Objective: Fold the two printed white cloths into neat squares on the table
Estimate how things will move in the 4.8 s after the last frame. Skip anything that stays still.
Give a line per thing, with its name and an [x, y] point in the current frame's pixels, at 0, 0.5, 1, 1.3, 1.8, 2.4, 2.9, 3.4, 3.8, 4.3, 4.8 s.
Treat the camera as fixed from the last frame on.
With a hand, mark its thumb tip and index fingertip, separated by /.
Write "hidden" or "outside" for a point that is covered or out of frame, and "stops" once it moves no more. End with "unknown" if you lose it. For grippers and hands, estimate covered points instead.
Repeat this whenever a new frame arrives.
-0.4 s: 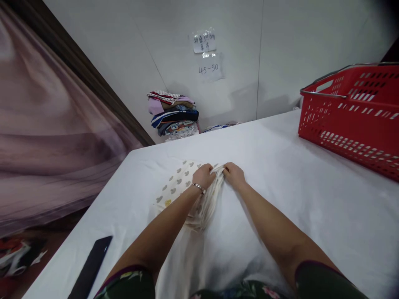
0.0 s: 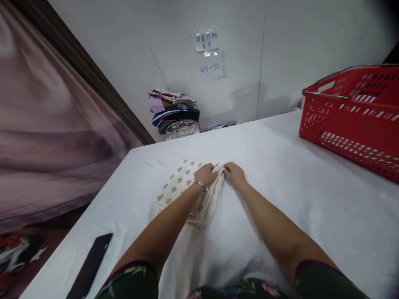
left hand: [216, 173]/[215, 171] [215, 169]/[213, 172] [215, 169]/[213, 171] [211, 162]/[209, 166] [197, 161]/[193, 157] [212, 172]/[209, 163] [211, 183]/[210, 181] [212, 185]/[211, 182] [209, 186]/[211, 180] [211, 183]/[210, 182] [204, 176]/[201, 167]
right hand: [224, 169]/[224, 171] [223, 170]/[222, 169] [223, 170]/[221, 169] [223, 171]/[222, 169] [225, 170]/[225, 170] [225, 169]/[223, 168] [226, 170]/[223, 168] [226, 170]/[223, 168] [225, 174]/[223, 173] [213, 179]/[213, 186] [217, 183]/[222, 186]

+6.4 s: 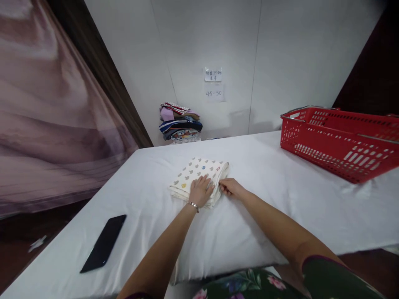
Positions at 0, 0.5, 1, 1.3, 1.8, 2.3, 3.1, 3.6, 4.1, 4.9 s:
folded white printed cloth: [199, 179] [199, 178] [202, 181] [199, 181] [200, 182] [198, 182] [200, 183] [202, 183] [215, 182] [209, 182]
left hand: [213, 187]/[212, 180] [215, 197]/[213, 190] [203, 191]/[204, 188] [171, 185]/[168, 182] [175, 189]/[175, 187] [175, 186]/[174, 186] [177, 187]/[175, 186] [173, 185]/[177, 188] [191, 193]/[192, 195] [191, 187]/[190, 196]
right hand: [220, 182]/[221, 185] [227, 168]/[230, 160] [229, 167]/[228, 163] [207, 189]/[203, 181] [208, 203]/[204, 198] [204, 207]/[201, 199] [209, 170]/[216, 163] [214, 165]/[218, 160] [220, 162]/[222, 154] [198, 185]/[200, 176]

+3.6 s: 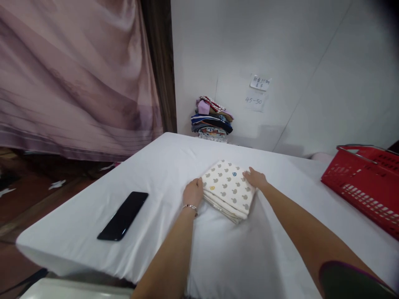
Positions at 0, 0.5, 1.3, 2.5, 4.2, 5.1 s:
folded white printed cloth: [228, 188] [243, 192] [240, 191] [251, 179] [228, 188] [225, 191]
left hand: [201, 179]/[202, 184] [217, 195]/[216, 197] [220, 189]/[215, 197] [220, 187]/[210, 175] [208, 192]/[200, 186] [252, 214]/[249, 206]
right hand: [244, 173]/[248, 169] [250, 172]/[253, 165] [227, 189]/[228, 180] [258, 177]/[252, 164] [253, 195]/[253, 189] [261, 214]/[258, 213]

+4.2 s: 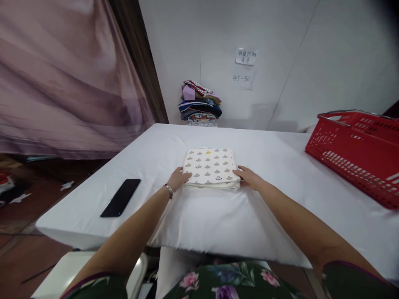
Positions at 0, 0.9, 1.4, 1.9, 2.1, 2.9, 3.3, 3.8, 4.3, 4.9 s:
left hand: [192, 173]/[186, 169] [232, 186]/[230, 180] [226, 176]/[223, 185] [230, 186]/[232, 179] [229, 185]/[229, 177] [229, 184]/[227, 179] [228, 180]/[226, 181] [228, 180]/[230, 176] [229, 181]/[227, 188] [226, 177]/[226, 175]
right hand: [233, 171]/[236, 166] [240, 185]/[237, 185] [237, 184]/[237, 187] [237, 183]/[233, 182] [237, 182]/[233, 180] [235, 183]/[233, 183] [235, 179]/[233, 185] [235, 183]/[236, 187] stops

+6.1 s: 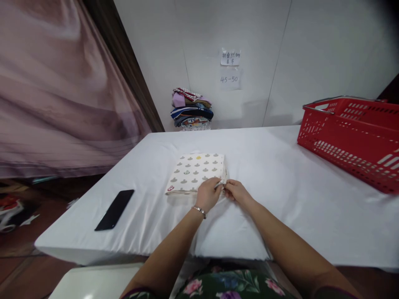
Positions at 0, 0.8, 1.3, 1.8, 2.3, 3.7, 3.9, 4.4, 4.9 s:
left hand: [220, 185]/[222, 182] [219, 182]/[221, 186] [224, 191]/[228, 184] [179, 196]/[180, 183] [185, 194]/[181, 180] [169, 191]/[170, 182] [168, 191]/[169, 184] [167, 191]/[167, 182] [164, 201]/[167, 184]
right hand: [223, 185]/[224, 188] [223, 183]/[225, 187] [224, 181]/[224, 186] [224, 183]/[225, 187] [224, 176]/[224, 178] [220, 187]/[222, 190] [220, 186]/[222, 191] [219, 189]/[224, 195] [221, 175]/[227, 184]

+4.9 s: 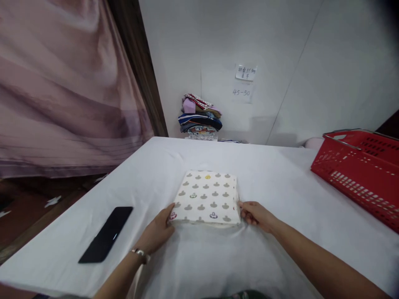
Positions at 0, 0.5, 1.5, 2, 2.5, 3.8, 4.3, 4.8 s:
left hand: [170, 226]/[174, 204] [186, 176]/[185, 179] [196, 177]/[195, 168] [195, 178]/[193, 171] [196, 178]/[194, 172] [204, 182]/[199, 172] [197, 202]/[195, 190] [195, 200]/[193, 190]
right hand: [239, 202]/[244, 214] [235, 178]/[241, 187] [227, 182]/[228, 171] [231, 177]/[233, 170] [231, 178]/[231, 174] [212, 184]/[218, 173] [215, 212]/[219, 193] [219, 212]/[223, 195]

